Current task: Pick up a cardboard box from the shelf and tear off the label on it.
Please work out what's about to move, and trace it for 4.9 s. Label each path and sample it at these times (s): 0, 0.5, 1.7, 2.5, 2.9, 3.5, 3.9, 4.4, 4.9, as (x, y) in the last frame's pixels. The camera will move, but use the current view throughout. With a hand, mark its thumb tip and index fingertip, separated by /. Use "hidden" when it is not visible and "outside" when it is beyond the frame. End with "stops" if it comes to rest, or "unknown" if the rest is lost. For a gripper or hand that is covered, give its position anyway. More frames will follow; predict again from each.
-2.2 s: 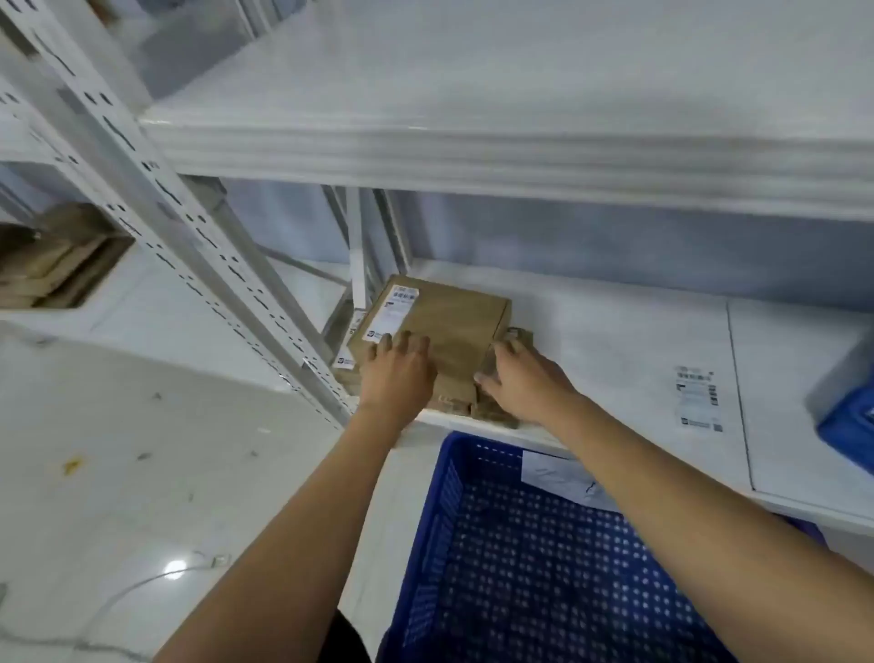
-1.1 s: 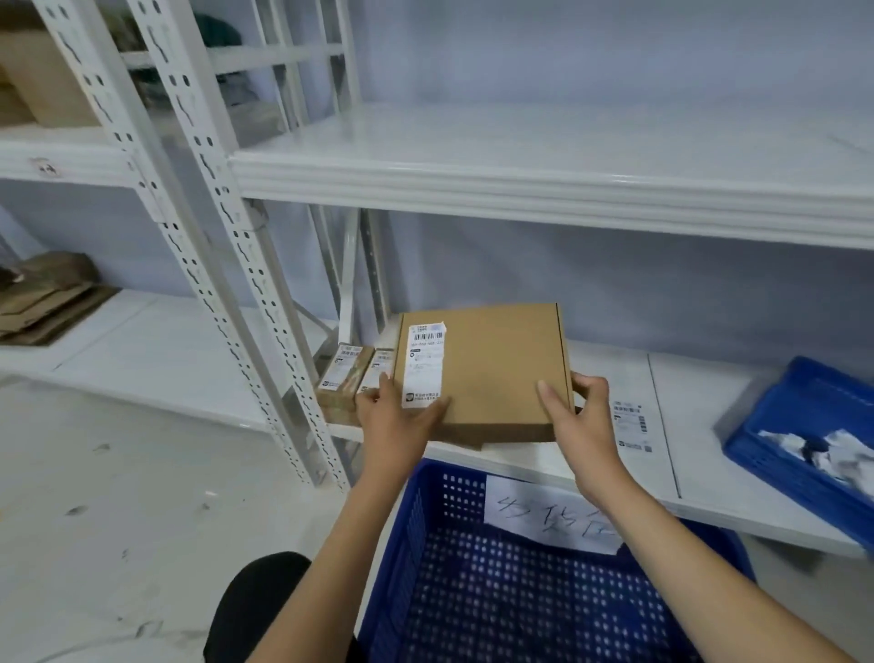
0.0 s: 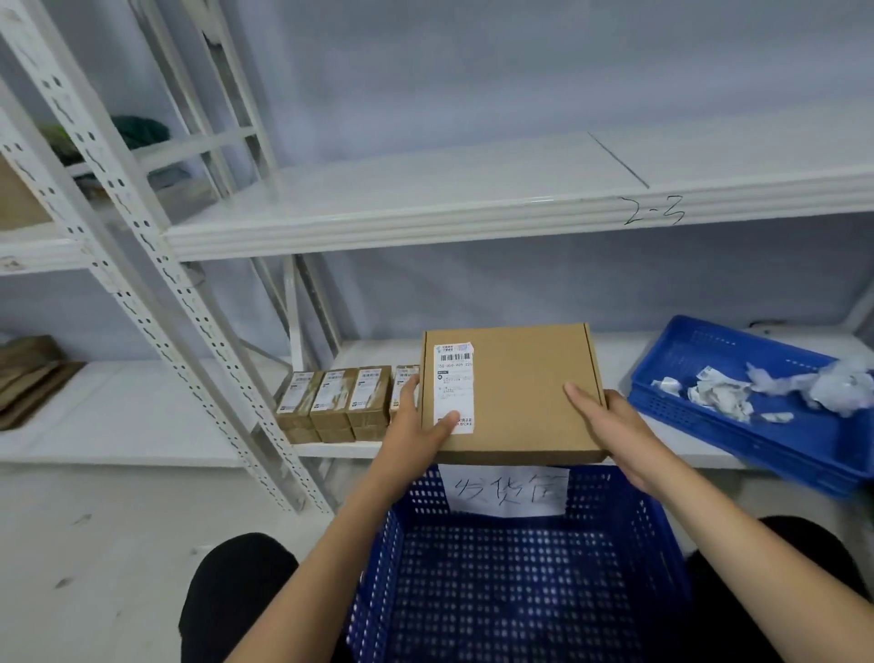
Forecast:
flat brown cardboard box: (512, 391) (496, 396) (516, 419) (545, 419) (541, 420) (546, 425) (548, 426) (543, 416) (542, 420)
narrow white shipping label: (453, 387) (446, 396) (472, 419) (513, 419) stops
left hand: (458, 411)/(418, 371) (450, 412)/(420, 386) (462, 411)/(458, 406) (505, 416)/(488, 387) stops
right hand: (566, 373)/(587, 377) (537, 365)/(565, 381) (544, 401)/(558, 389) (520, 392)/(522, 382) (527, 397)/(526, 393) (533, 396)/(530, 396) (533, 397)/(529, 397) (527, 390)/(535, 375) (523, 395)/(523, 392)

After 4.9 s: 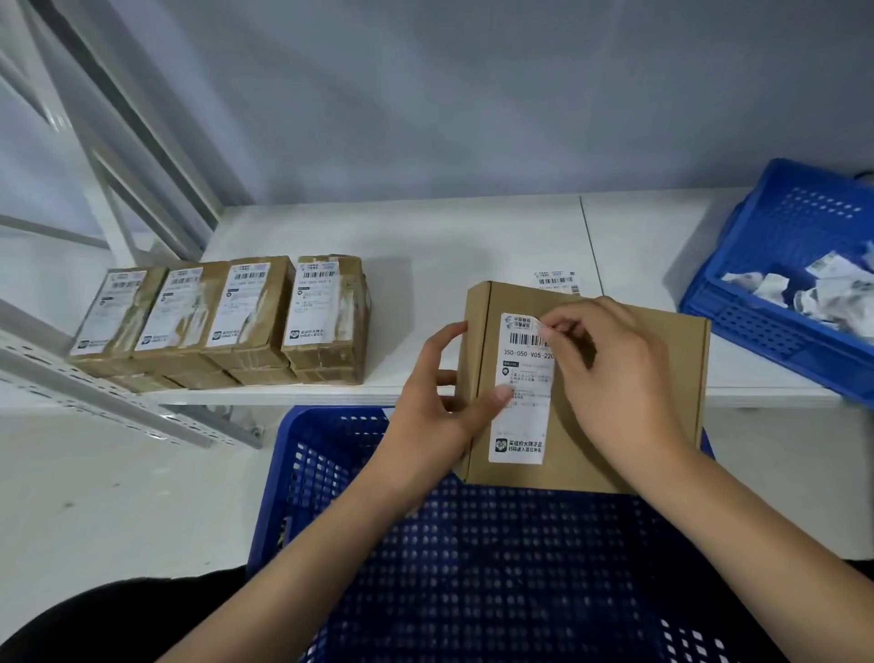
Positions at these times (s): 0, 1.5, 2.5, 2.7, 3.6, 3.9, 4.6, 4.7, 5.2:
flat brown cardboard box: (584, 391) (559, 400) (553, 402) (523, 381) (516, 429) (524, 393) (538, 295) (527, 286) (483, 294)
narrow white shipping label: (522, 390) (501, 396) (491, 399) (469, 378) (462, 397) (492, 314) (594, 247) (587, 247) (562, 292)
left hand: (510, 386)/(473, 321) (489, 373)/(463, 324) (486, 366)/(458, 316) (465, 353)/(433, 303) (465, 363)/(462, 318) (429, 334)/(406, 283) (486, 364)/(447, 362) (457, 348)/(414, 342) (385, 295)/(368, 292)
right hand: (543, 331)/(542, 325) (527, 356)/(526, 359) (511, 369)/(515, 371) (517, 359)/(514, 354) (514, 364)/(520, 303) (562, 303)/(585, 273) (596, 308)/(604, 320) (581, 310)/(582, 317) (576, 304)/(552, 335)

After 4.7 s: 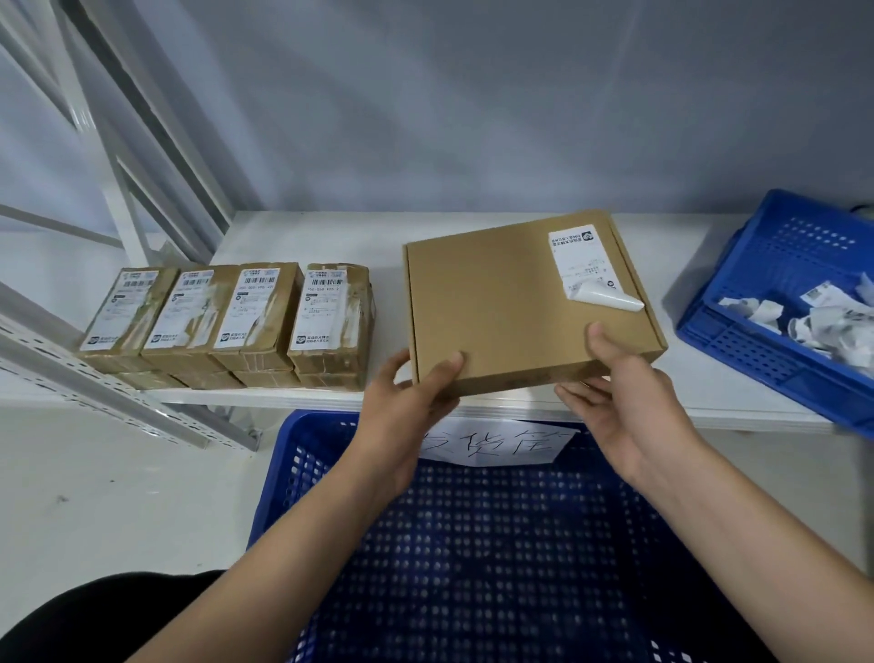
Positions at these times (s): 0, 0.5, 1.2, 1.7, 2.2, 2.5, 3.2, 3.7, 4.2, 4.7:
flat brown cardboard box: (530, 302) (487, 308) (459, 297) (472, 299) (480, 303) (486, 304) (480, 301) (476, 297) (456, 292) (500, 322)
narrow white shipping label: (589, 268) (564, 310) (528, 332) (540, 335) (544, 346) (545, 347) (542, 347) (551, 338) (520, 341) (519, 401)
left hand: (460, 360)/(417, 352) (392, 305)/(375, 301) (478, 366)/(425, 349) (493, 375)/(431, 351) (488, 371)/(430, 345) (483, 371)/(430, 344) (472, 363)/(425, 339) (462, 359)/(419, 333) (437, 347)/(404, 316) (434, 330)/(417, 312)
right hand: (581, 328)/(582, 335) (576, 322)/(552, 351) (536, 345)/(570, 328) (516, 369)/(526, 363) (524, 369)/(520, 367) (528, 368)/(527, 363) (550, 351)/(546, 346) (582, 331)/(574, 328) (589, 330)/(576, 327) (549, 337)/(546, 334)

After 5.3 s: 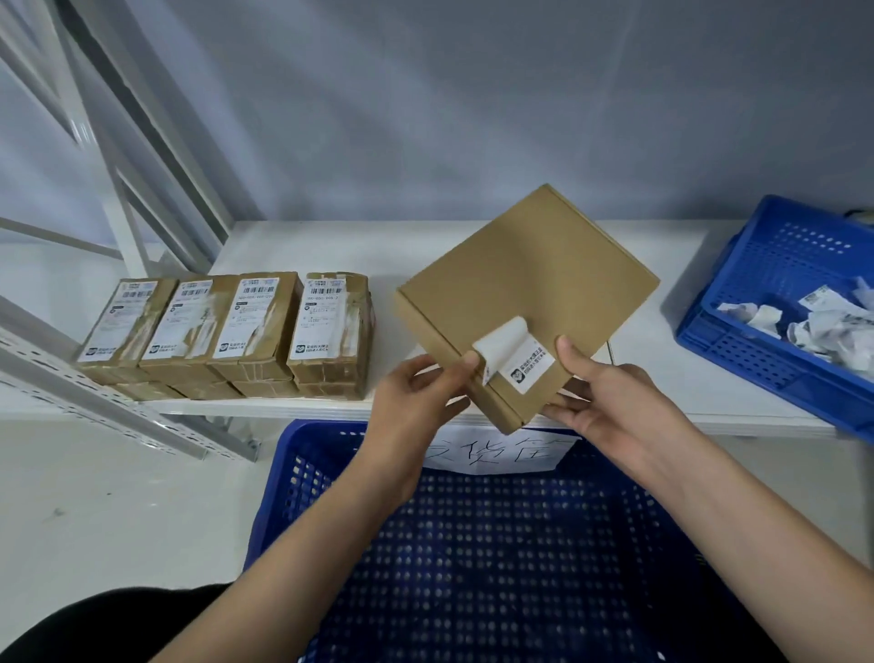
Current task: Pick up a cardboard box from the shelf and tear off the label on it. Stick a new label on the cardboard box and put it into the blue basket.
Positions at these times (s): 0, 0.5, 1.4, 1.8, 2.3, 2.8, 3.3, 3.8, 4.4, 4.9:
flat brown cardboard box: (526, 301) (500, 310) (532, 352) (525, 340) (491, 309) (485, 299) (441, 283) (434, 269) (501, 323) (567, 343)
narrow white shipping label: (513, 355) (485, 364) (499, 400) (492, 392) (488, 378) (488, 371) (535, 355) (559, 355) (630, 325) (740, 341)
left hand: (472, 358)/(456, 363) (453, 344)/(422, 337) (468, 370)/(442, 361) (456, 359)/(441, 360) (424, 334)/(417, 348) (410, 326)/(408, 338) (381, 311)/(377, 324) (379, 304)/(378, 312) (447, 352)/(437, 356) (498, 377)/(488, 378)
right hand: (550, 342)/(538, 353) (560, 333)/(563, 322) (519, 377)/(511, 372) (517, 381)/(509, 372) (524, 378)/(517, 371) (529, 375)/(521, 369) (561, 356)/(557, 359) (573, 353)/(570, 342) (655, 334)/(671, 311) (759, 349)/(768, 342)

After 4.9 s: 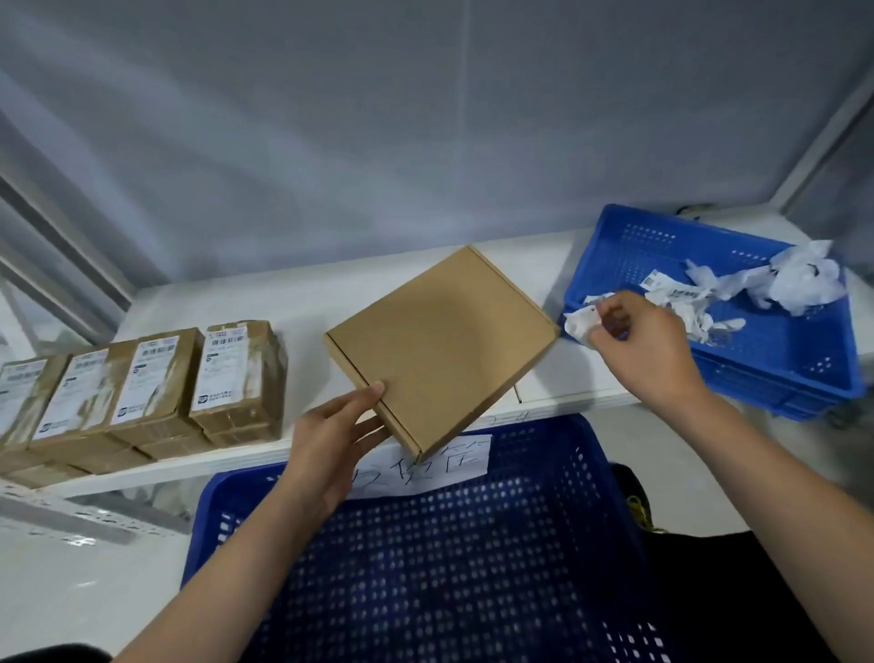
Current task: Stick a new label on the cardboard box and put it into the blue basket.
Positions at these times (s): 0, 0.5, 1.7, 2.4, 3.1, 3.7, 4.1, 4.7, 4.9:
flat brown cardboard box: (441, 349) (442, 341) (399, 322) (349, 342) (353, 350) (399, 380) (392, 382) stops
narrow white shipping label: (582, 324) (662, 296) stops
wide white shipping label with QR code: (450, 329) (450, 329) (450, 329) (450, 329) (450, 329) (500, 344) (500, 299) (351, 374) (349, 367)
white label backing paper strip: hidden hidden hidden hidden hidden hidden (480, 331) (336, 402) (372, 473)
left hand: (382, 389)/(382, 392) (376, 387)/(384, 388) (335, 358)/(337, 357) (289, 345)/(257, 312) (309, 351)/(282, 320) (339, 393)/(320, 371) (374, 418)/(372, 378) (340, 356)/(371, 359) (351, 381)/(366, 364)
right hand: (589, 327)/(595, 321) (682, 297)/(688, 298) (586, 279)/(595, 274) (419, 311)/(426, 338) (459, 356)/(488, 333) (504, 375)/(523, 364) (504, 332)/(507, 308) (383, 407)/(376, 375) (379, 399)/(375, 375)

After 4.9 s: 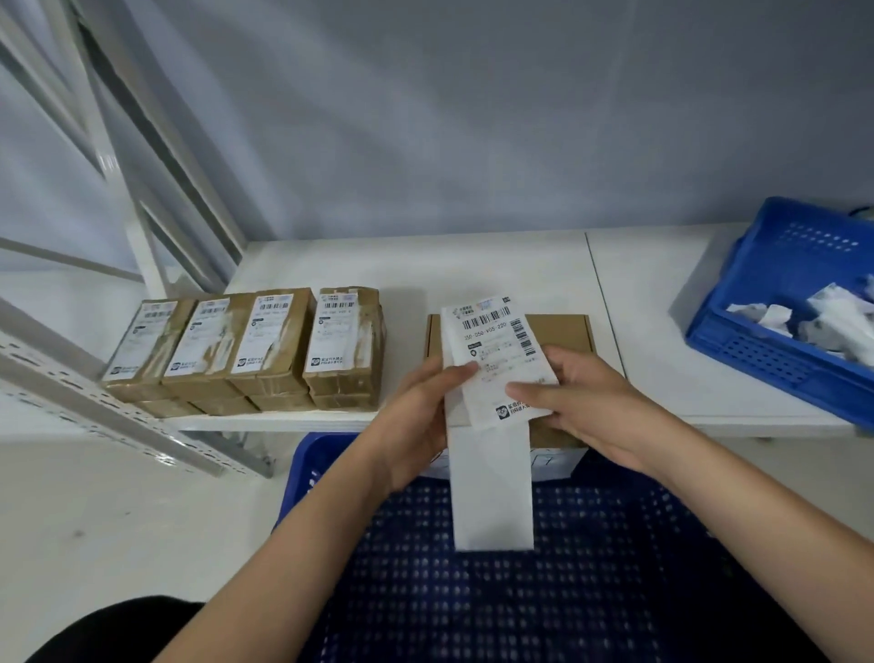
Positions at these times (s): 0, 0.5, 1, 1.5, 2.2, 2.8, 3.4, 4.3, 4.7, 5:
wide white shipping label with QR code: (498, 358) (463, 371) (475, 366) (487, 388) (507, 376) (498, 376) (493, 377) (558, 321) (585, 290) (662, 281)
white label backing paper strip: (490, 472) (492, 465) hidden hidden hidden hidden (485, 348) (461, 314) (510, 286) (590, 276)
left hand: (478, 369)/(490, 352) (456, 381)/(471, 363) (454, 370)/(475, 351) (479, 383)/(489, 362) (471, 358)/(527, 369) (468, 359)/(515, 367) (466, 356)/(506, 368) (437, 332)/(443, 351) (473, 279)/(504, 267) (546, 276)/(588, 255)
right hand: (505, 393)/(499, 365) (493, 390)/(503, 367) (518, 352)/(496, 381) (533, 341)/(486, 383) (511, 379)/(540, 319) (478, 439)/(471, 368) (515, 386)/(505, 384) (572, 327)/(560, 305) (613, 317)/(605, 303) (671, 307)/(661, 299)

